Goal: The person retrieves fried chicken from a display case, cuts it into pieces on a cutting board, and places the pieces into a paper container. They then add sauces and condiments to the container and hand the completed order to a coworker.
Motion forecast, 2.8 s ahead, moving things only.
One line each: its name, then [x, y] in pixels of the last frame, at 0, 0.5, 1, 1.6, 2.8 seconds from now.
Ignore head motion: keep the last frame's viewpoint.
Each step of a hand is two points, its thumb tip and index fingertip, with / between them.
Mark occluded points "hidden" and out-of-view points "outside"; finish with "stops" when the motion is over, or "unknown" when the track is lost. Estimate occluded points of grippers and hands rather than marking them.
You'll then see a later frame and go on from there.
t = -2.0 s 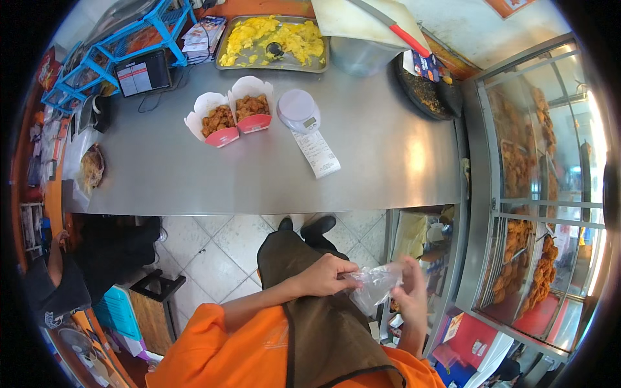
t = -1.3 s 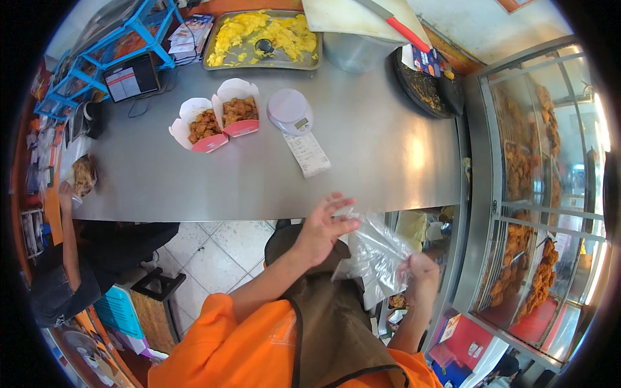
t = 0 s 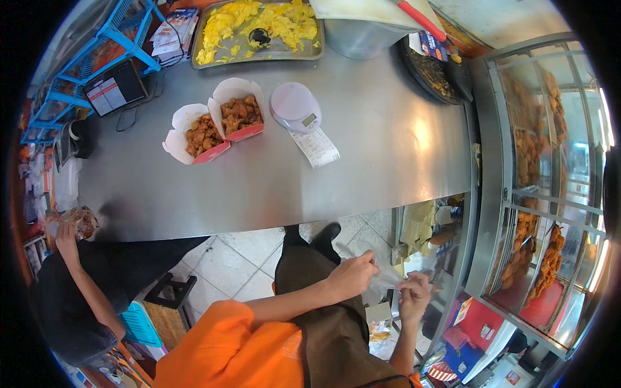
left hand: [366, 277]/[378, 270] [385, 284]/[408, 266] [401, 299]/[416, 290] [403, 278]/[405, 276] [400, 258]/[397, 255]
right hand: [401, 286]/[402, 278] [398, 305]/[396, 298] [373, 291]/[376, 272] [428, 251]/[418, 240] [452, 305]/[460, 296]

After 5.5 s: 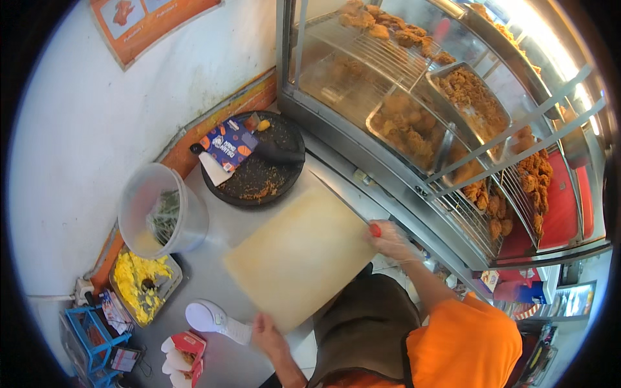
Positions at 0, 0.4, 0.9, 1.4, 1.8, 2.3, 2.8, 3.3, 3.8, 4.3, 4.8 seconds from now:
white cutting board: [299, 256] [317, 233] [328, 224] [388, 201] stops
red-handled knife: [357, 214] [358, 192] [347, 208] [354, 213] stops
small deep steel pan: hidden hidden [555, 127] [557, 126] [578, 164] [591, 164] stops
fried chicken fillet: hidden hidden hidden hidden [563, 124] [560, 120] [565, 106] [546, 97] [549, 107] [552, 99] [555, 101]
left hand: [256, 314]/[254, 308] [294, 284]/[291, 281] [304, 265]/[300, 260] [379, 213]/[372, 198] [386, 216]/[388, 205] [381, 218]/[374, 206] [369, 210]/[364, 200] [360, 217]/[354, 212] [346, 222]/[339, 216] [355, 221]/[347, 214] [345, 221]/[337, 211]
right hand: [356, 233]/[361, 233] [364, 210]/[366, 207] [351, 214]/[352, 209] [574, 147]/[578, 134] [572, 153]/[575, 144] [562, 127]/[563, 125] [559, 109]/[559, 104] [543, 104]/[546, 94] [548, 105]/[548, 102] [549, 94]/[549, 92] [552, 89]/[554, 99]

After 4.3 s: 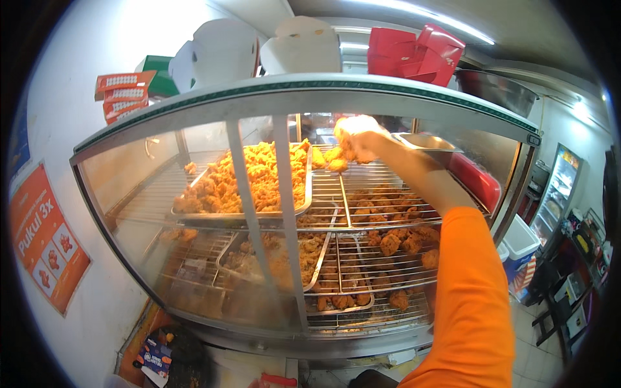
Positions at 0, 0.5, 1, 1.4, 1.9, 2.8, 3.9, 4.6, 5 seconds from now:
red-handled knife: [263, 377] [263, 377] [263, 377] [263, 377] [263, 377] [257, 367] [275, 386] outside outside
fried chicken fillet: [353, 145] [359, 143] [338, 283] [180, 371] outside outside stops
fried chicken fillet: [347, 136] [348, 129] [311, 272] [179, 378] [183, 382] stops
left hand: [260, 385]/[257, 381] [251, 387]/[247, 383] outside outside outside outside outside outside outside
right hand: [346, 146]/[347, 143] [345, 137]/[357, 142] [324, 286]/[316, 275] [187, 379]/[177, 371] [239, 386]/[236, 387] [275, 373]/[278, 370] [307, 379]/[294, 378] outside/[287, 387] [311, 385]/[303, 384]

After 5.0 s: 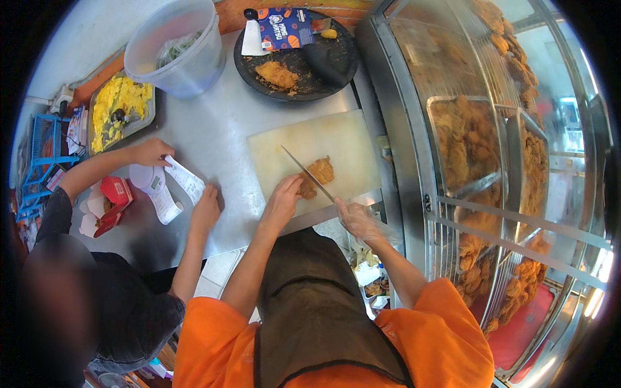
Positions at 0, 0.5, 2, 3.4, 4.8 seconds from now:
red-handled knife: [317, 182] [308, 185] [295, 186] [322, 172] [309, 185]
left hand: [299, 196]/[301, 179] [295, 195]/[296, 180] [290, 194]/[290, 188] [283, 198]/[286, 196] [254, 150]/[249, 133]
right hand: [338, 213]/[336, 203] [324, 204]/[320, 189] [308, 201]/[303, 198] [337, 173]/[347, 165] [312, 207]/[313, 214]

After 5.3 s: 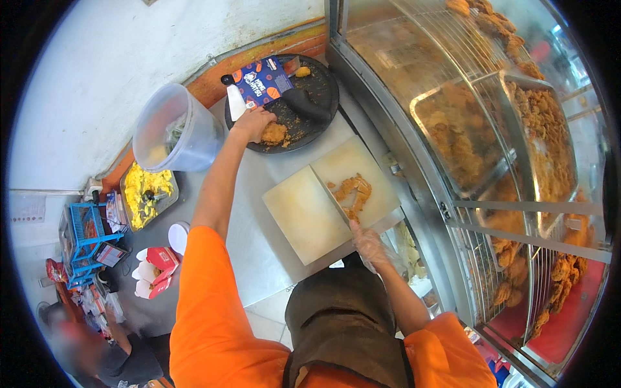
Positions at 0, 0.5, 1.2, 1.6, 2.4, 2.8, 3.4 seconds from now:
red-handled knife: [337, 204] [339, 203] [327, 209] [322, 212] [322, 214] [329, 212] [319, 202]
fried chicken fillet: [271, 133] [313, 215] [318, 220] [315, 221] [316, 219] [319, 217] [320, 212]
left hand: [256, 137]/[271, 120] [309, 228]/[301, 206] [317, 230]/[309, 211] [313, 231]/[302, 215] [308, 230]/[300, 220] [309, 226]/[302, 219] [311, 223]/[304, 216]
right hand: [353, 228]/[351, 225] [355, 224]/[355, 222] [348, 239]/[345, 226] [342, 232]/[336, 215] [345, 238]/[337, 222] [358, 225]/[352, 215] [336, 229]/[333, 219]

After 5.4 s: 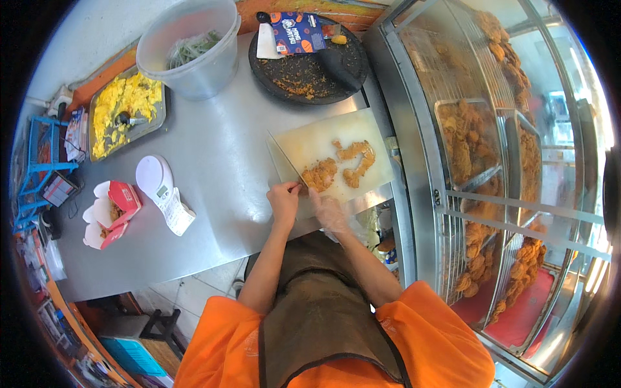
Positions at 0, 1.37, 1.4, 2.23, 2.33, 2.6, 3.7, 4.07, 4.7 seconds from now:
red-handled knife: [297, 173] [300, 200] [301, 199] [303, 197] [302, 196] [302, 195] [309, 49] [304, 59] [304, 59]
left hand: [298, 185]/[295, 183] [279, 220]/[269, 221] [280, 221]/[270, 221] [285, 218]/[272, 219] [286, 219]/[272, 219] [284, 217]/[270, 217] [302, 71]/[294, 67] [377, 123]/[364, 106] [385, 148]/[366, 134]
right hand: [311, 202]/[309, 207] [340, 171]/[340, 166] [340, 172]/[340, 167] [343, 171]/[339, 163] [343, 171]/[339, 164] [343, 169]/[342, 164] [398, 202]/[403, 189] [379, 138]/[393, 126] [412, 151]/[378, 130]

